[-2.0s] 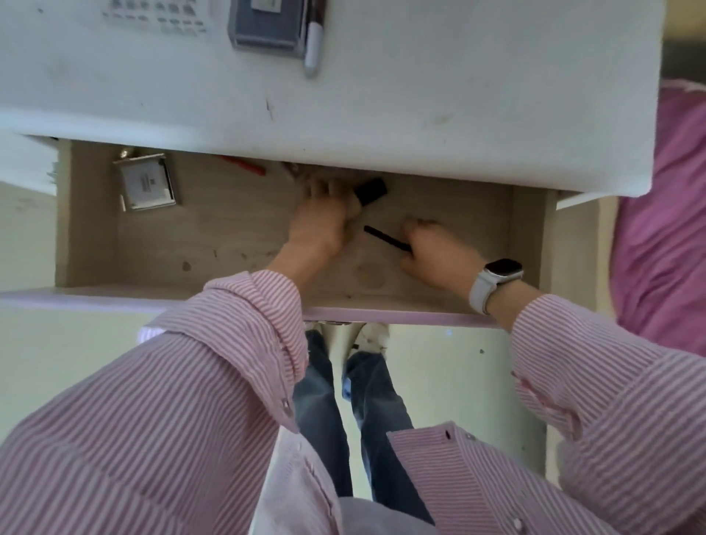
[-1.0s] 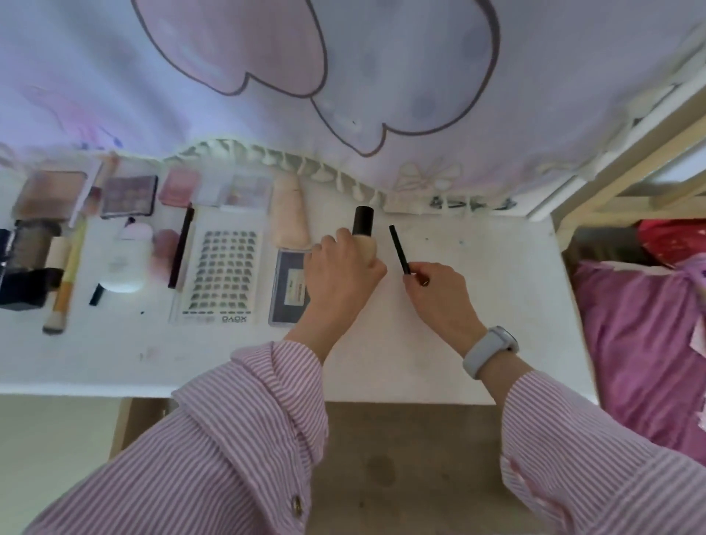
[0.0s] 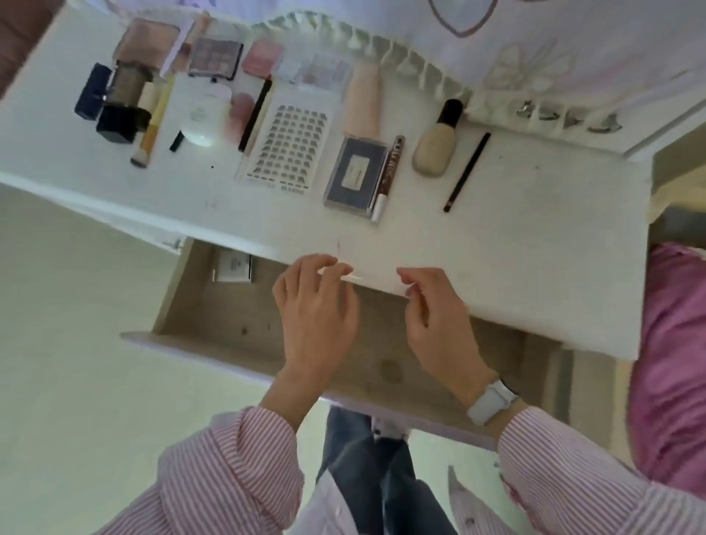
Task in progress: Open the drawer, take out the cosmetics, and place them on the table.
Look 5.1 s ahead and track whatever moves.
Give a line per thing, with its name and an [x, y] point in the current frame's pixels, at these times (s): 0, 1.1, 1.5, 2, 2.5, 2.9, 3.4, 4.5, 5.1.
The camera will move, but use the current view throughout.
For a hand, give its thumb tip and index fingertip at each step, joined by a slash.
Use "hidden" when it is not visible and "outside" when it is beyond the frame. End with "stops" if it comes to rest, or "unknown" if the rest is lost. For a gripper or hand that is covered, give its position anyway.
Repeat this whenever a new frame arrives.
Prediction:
wooden drawer with lavender front: [359, 347] [337, 333] [336, 327] stops
square silver compact: [233, 266] [233, 266] [233, 266] [234, 276] [241, 271] [240, 288] [239, 309] [384, 268] [522, 197]
gold mascara tube: [228, 242] [228, 242] [228, 242] [228, 242] [241, 239] [254, 255] [250, 286] [416, 284] [549, 191]
red cosmetic pencil: [302, 250] [302, 250] [302, 250] [291, 274] [296, 278] [313, 288] [333, 287] [526, 264] [598, 202]
small square blush compact: [345, 271] [345, 271] [339, 269] [322, 296] [317, 295] [314, 298] [311, 302] [501, 283] [592, 219]
left hand: [344, 285]/[345, 270] [281, 387]/[270, 378] [276, 316]/[259, 280] [256, 303]/[249, 276] [253, 270]/[244, 245] [251, 268]/[248, 240] [249, 329]/[253, 278] [430, 290]/[394, 224] [557, 195]/[506, 165]
right hand: [408, 292]/[395, 272] [299, 367]/[309, 369] [324, 314]/[330, 277] [294, 324]/[285, 288] [288, 313]/[288, 295] [304, 300]/[300, 281] [305, 307]/[330, 292] [465, 297]/[510, 261] [574, 229]/[597, 205]

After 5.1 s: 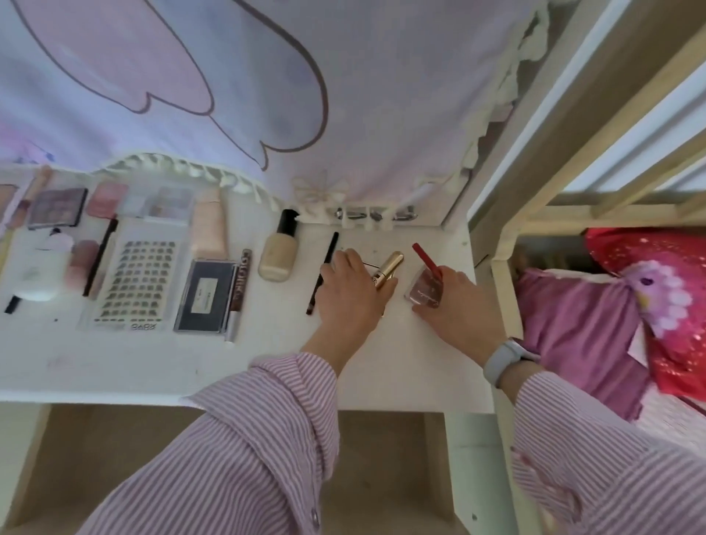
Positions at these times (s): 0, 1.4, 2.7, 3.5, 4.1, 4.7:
wooden drawer with lavender front: [237, 474] [237, 474] [244, 458] [242, 435] [246, 425] [243, 406]
square silver compact: [365, 282] [340, 272] stops
gold mascara tube: [383, 275] [309, 256] [303, 262] stops
red cosmetic pencil: [434, 269] [412, 266] [405, 276] stops
small square blush compact: [426, 289] [386, 276] stops
left hand: [392, 275]/[347, 256] [354, 295]/[341, 256] outside [175, 497]/[160, 414] [156, 482]/[168, 382] [173, 411]/[164, 365]
right hand: [416, 300]/[430, 273] [407, 285]/[405, 256] outside [287, 495]/[290, 414] [314, 479]/[294, 400] [322, 413]/[284, 376]

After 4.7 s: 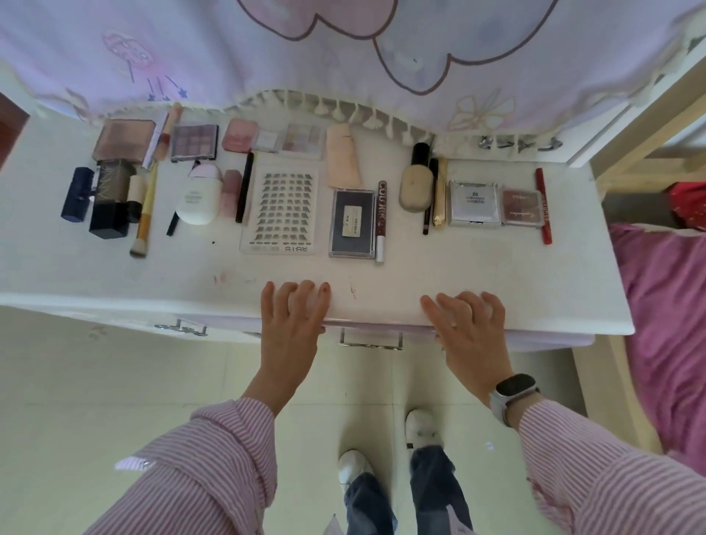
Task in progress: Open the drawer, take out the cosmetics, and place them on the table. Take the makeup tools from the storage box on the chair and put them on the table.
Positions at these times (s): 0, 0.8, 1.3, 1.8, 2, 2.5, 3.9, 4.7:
right hand: [456, 335]/[433, 295] outside unknown

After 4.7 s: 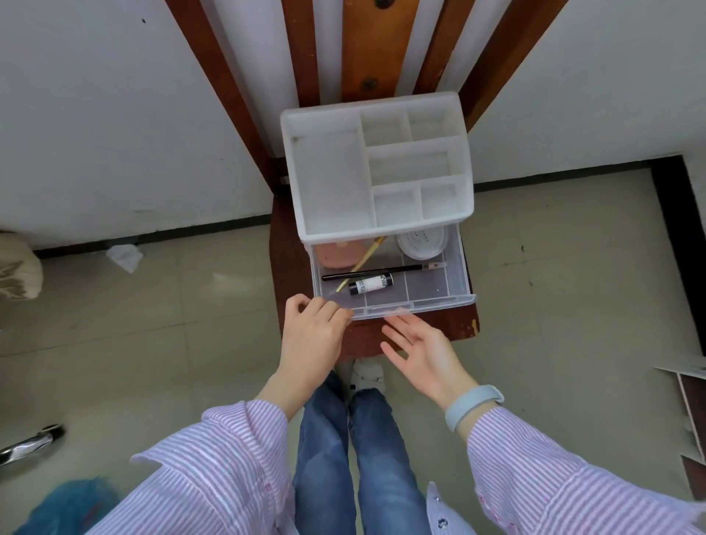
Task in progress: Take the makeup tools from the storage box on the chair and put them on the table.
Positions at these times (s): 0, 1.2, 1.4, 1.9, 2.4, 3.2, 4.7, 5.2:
long black eyebrow pencil: [383, 271] [373, 281] [377, 279] [443, 289] [447, 280] [449, 283] [478, 343] [478, 338]
small white tube with black cap: [371, 285] [368, 289] [379, 289] hidden hidden hidden [471, 321] [463, 323]
round clear powder jar: [422, 240] [422, 240] [422, 240] [414, 253] [426, 251] [410, 278] [453, 315] [449, 311]
slim yellow makeup brush: [363, 260] [363, 260] [363, 260] [363, 260] [363, 260] [363, 260] [363, 260] [393, 267]
left hand: [337, 313]/[343, 314] [348, 317]/[346, 322] [349, 316]/[346, 321] [348, 317]/[346, 322] [348, 318]/[347, 322] [343, 318]/[342, 323] [362, 300]/[353, 261] [390, 287]/[367, 261]
right hand: [401, 327]/[392, 309] [378, 292]/[370, 274] [385, 293]/[381, 275] [418, 292]/[405, 258] [407, 296]/[402, 253] [416, 298]/[399, 255] [438, 318]/[456, 293] [436, 321]/[457, 279]

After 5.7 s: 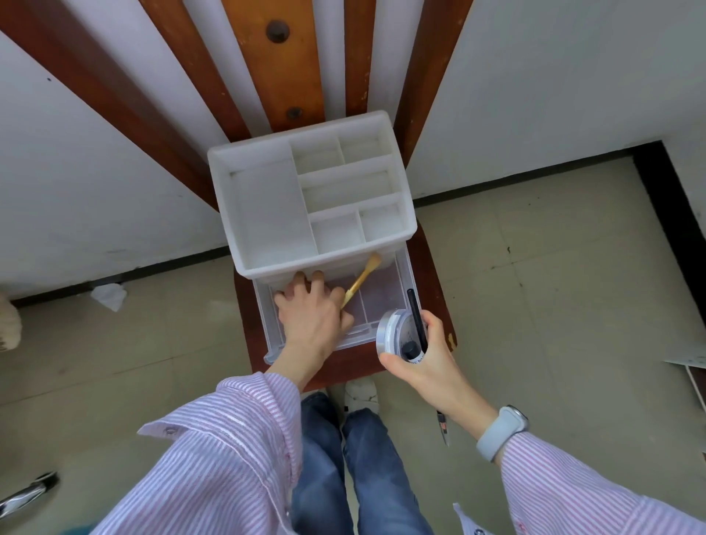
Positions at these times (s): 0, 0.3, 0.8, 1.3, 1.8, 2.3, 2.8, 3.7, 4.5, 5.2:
clear plastic organizer drawer: [340, 307] [340, 307] [340, 307] [331, 268] [333, 268] [333, 268] [333, 268] hidden hidden hidden
long black eyebrow pencil: [427, 359] [427, 357] [407, 329] [376, 273] [391, 329] outside hidden hidden hidden hidden
small white tube with black cap: [411, 352] [415, 347] [400, 351] [389, 296] [392, 353] outside outside hidden hidden hidden
round clear powder jar: [398, 336] [402, 333] [384, 334] [378, 286] [381, 341] outside hidden hidden hidden hidden
rounded pink compact: [309, 290] [304, 299] [284, 376] [248, 305] [238, 359] hidden hidden hidden hidden hidden
slim yellow makeup brush: [351, 292] [355, 305] [340, 393] [309, 309] [283, 332] outside hidden hidden hidden hidden
left hand: [337, 315]/[329, 304] [329, 330]/[324, 311] [307, 426]/[306, 409] [279, 341]/[274, 327] [285, 358]/[280, 355] outside outside unknown
right hand: [381, 357]/[410, 302] [381, 352]/[413, 300] [359, 361]/[390, 301] [381, 306]/[378, 253] [365, 370]/[383, 312] outside unknown

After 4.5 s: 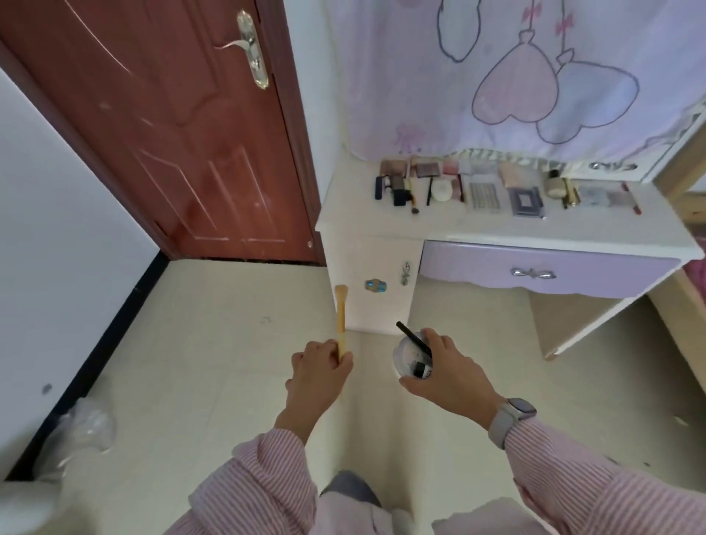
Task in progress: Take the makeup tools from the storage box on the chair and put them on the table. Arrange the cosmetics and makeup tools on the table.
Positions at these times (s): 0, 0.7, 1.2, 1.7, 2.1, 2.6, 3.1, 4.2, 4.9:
long black eyebrow pencil: [419, 343] [397, 175] [401, 162] [399, 173] [388, 172] [361, 191] [360, 206] [358, 199] [357, 180]
small white tube with black cap: [421, 371] [394, 183] [399, 165] [390, 174] [379, 172] [355, 190] [348, 201] [351, 194] [356, 160]
round clear powder jar: [414, 357] [390, 177] [394, 163] [389, 170] [380, 168] [354, 185] [353, 177] stops
slim yellow makeup brush: [341, 331] [360, 176] [377, 157] [360, 172] [360, 167] stops
left hand: [347, 352]/[336, 369] [357, 182]/[353, 183] [370, 167]/[366, 165] [352, 184]/[353, 176] [355, 180]/[350, 174] [335, 177]/[337, 169] [328, 187]/[331, 180] [334, 195]/[334, 190] [331, 174]/[329, 169]
right hand: [399, 375]/[416, 330] [378, 180]/[396, 168] [386, 163]/[399, 151] [377, 170]/[398, 161] [366, 171]/[387, 158] [347, 190]/[355, 173] [348, 202]/[345, 191] [358, 200]/[357, 191] [359, 157]/[357, 153]

